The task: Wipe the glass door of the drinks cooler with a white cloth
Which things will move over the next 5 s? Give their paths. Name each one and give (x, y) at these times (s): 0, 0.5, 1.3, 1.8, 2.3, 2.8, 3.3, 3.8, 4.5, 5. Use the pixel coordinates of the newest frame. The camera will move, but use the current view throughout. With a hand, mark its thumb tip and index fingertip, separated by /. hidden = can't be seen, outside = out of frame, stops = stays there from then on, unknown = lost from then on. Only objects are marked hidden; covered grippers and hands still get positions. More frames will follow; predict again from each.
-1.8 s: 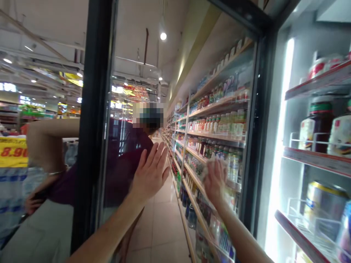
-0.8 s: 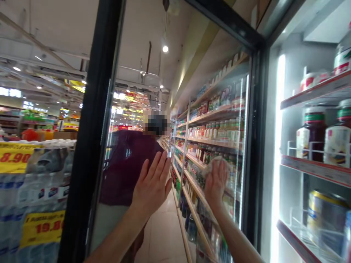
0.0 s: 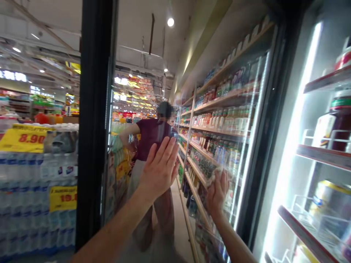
white cloth: (217, 178) (230, 179) (154, 206) (124, 215) (167, 232) (210, 201) (201, 200) (194, 206) (209, 185) (188, 195)
left hand: (177, 164)/(179, 145) (174, 164)/(178, 149) (144, 185)/(153, 173) (112, 162)/(100, 152) (143, 203)/(150, 186) (157, 209)/(156, 193) (160, 208)/(156, 192) (160, 206)/(156, 190) stops
right hand: (208, 187)/(211, 174) (222, 185)/(228, 173) (153, 221)/(146, 215) (129, 228)/(120, 224) (171, 231)/(159, 226) (200, 209)/(204, 195) (200, 209)/(202, 194) (198, 213)/(194, 199) (204, 195)/(204, 181) (188, 203)/(182, 194)

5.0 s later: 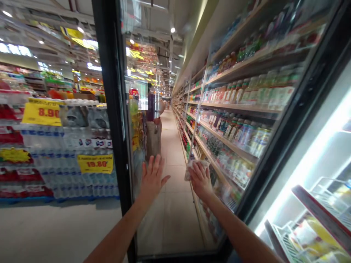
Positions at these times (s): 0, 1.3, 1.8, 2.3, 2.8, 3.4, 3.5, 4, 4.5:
white cloth: (196, 169) (222, 72) outside outside (211, 50) outside (207, 24) (231, 62) (228, 19)
left hand: (168, 174)/(163, 160) (235, 92)/(232, 67) (180, 24)/outside (178, 27)/outside (210, 62)/(221, 51) (209, 8)/outside (216, 40)/(222, 21) (233, 69)/(239, 57) (243, 50)/(248, 32)
right hand: (196, 175)/(190, 167) (220, 91)/(234, 66) (230, 87)/(249, 60) (216, 75)/(225, 47) (225, 73)/(234, 47) (241, 75)/(256, 49) (241, 77)/(254, 56) (251, 86)/(266, 66) (254, 95)/(272, 75)

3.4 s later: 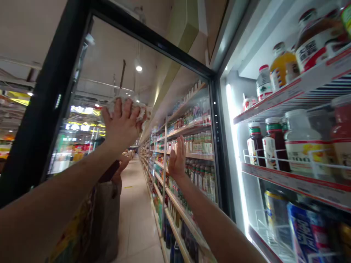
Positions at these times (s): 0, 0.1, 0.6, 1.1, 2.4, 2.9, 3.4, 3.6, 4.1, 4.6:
white cloth: (126, 113) (146, 128) (168, 143) (160, 123) (163, 160) (186, 146) (205, 157) (207, 156) (200, 165) (218, 178)
left hand: (145, 124)/(143, 110) (153, 136)/(156, 125) (170, 147)/(172, 139) (173, 137)/(173, 127) (163, 166)/(160, 146) (161, 171)/(162, 152) stops
right hand: (175, 151)/(179, 137) (176, 152)/(180, 139) (184, 156)/(189, 144) (188, 162)/(194, 148) (164, 168)/(159, 158) (186, 154)/(186, 143) (208, 152)/(207, 150) (207, 156)/(207, 152) (196, 175)/(196, 161) (208, 182)/(214, 171)

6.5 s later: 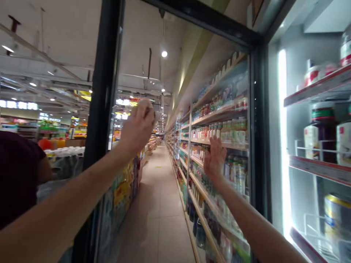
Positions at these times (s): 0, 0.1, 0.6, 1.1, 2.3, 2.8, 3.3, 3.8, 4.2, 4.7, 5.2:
white cloth: (145, 110) (162, 137) (151, 153) (151, 185) (169, 151) (171, 138) (161, 122) (152, 117) (150, 114) (174, 137) (161, 133)
left hand: (152, 123)/(155, 115) (160, 152)/(170, 141) (157, 165)/(158, 147) (153, 193)/(161, 179) (169, 160)/(176, 147) (173, 150)/(179, 137) (174, 131)/(173, 116) (168, 123)/(163, 109) (166, 124)/(161, 108) (175, 145)/(180, 131) (170, 143)/(172, 129)
right hand: (206, 151)/(210, 137) (207, 152)/(210, 138) (205, 152)/(206, 141) (202, 154)/(203, 143) (200, 156)/(201, 145) stops

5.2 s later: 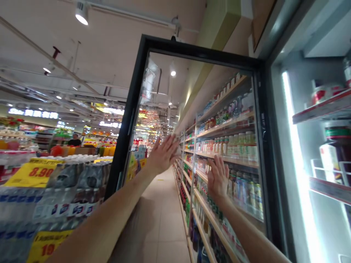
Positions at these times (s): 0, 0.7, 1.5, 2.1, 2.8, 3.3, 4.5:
white cloth: (169, 146) (178, 166) (204, 140) (233, 148) (211, 153) (235, 162) (195, 179)
left hand: (178, 156)/(181, 142) (179, 181)/(186, 166) (152, 178)/(151, 159) (155, 173)/(149, 157) (155, 173)/(150, 158) (155, 173)/(150, 157) (166, 194)/(164, 178)
right hand: (210, 171)/(209, 160) (211, 172)/(209, 162) (198, 145)/(200, 133) (222, 149)/(225, 139) (202, 159)/(203, 148) (222, 165)/(227, 154) (188, 190)/(185, 177)

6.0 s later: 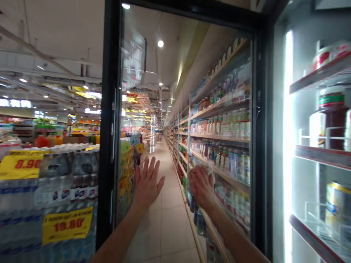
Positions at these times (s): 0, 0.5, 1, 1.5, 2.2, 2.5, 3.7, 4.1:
white cloth: (201, 175) (245, 180) (222, 170) (243, 157) (190, 152) (244, 136) (211, 106) (170, 118)
right hand: (193, 183)/(190, 172) (228, 181)/(232, 170) (208, 175)/(207, 164) (228, 159)/(233, 149) (188, 161)/(183, 152) (229, 136)/(234, 127) (201, 117)/(198, 108) (164, 130)/(158, 121)

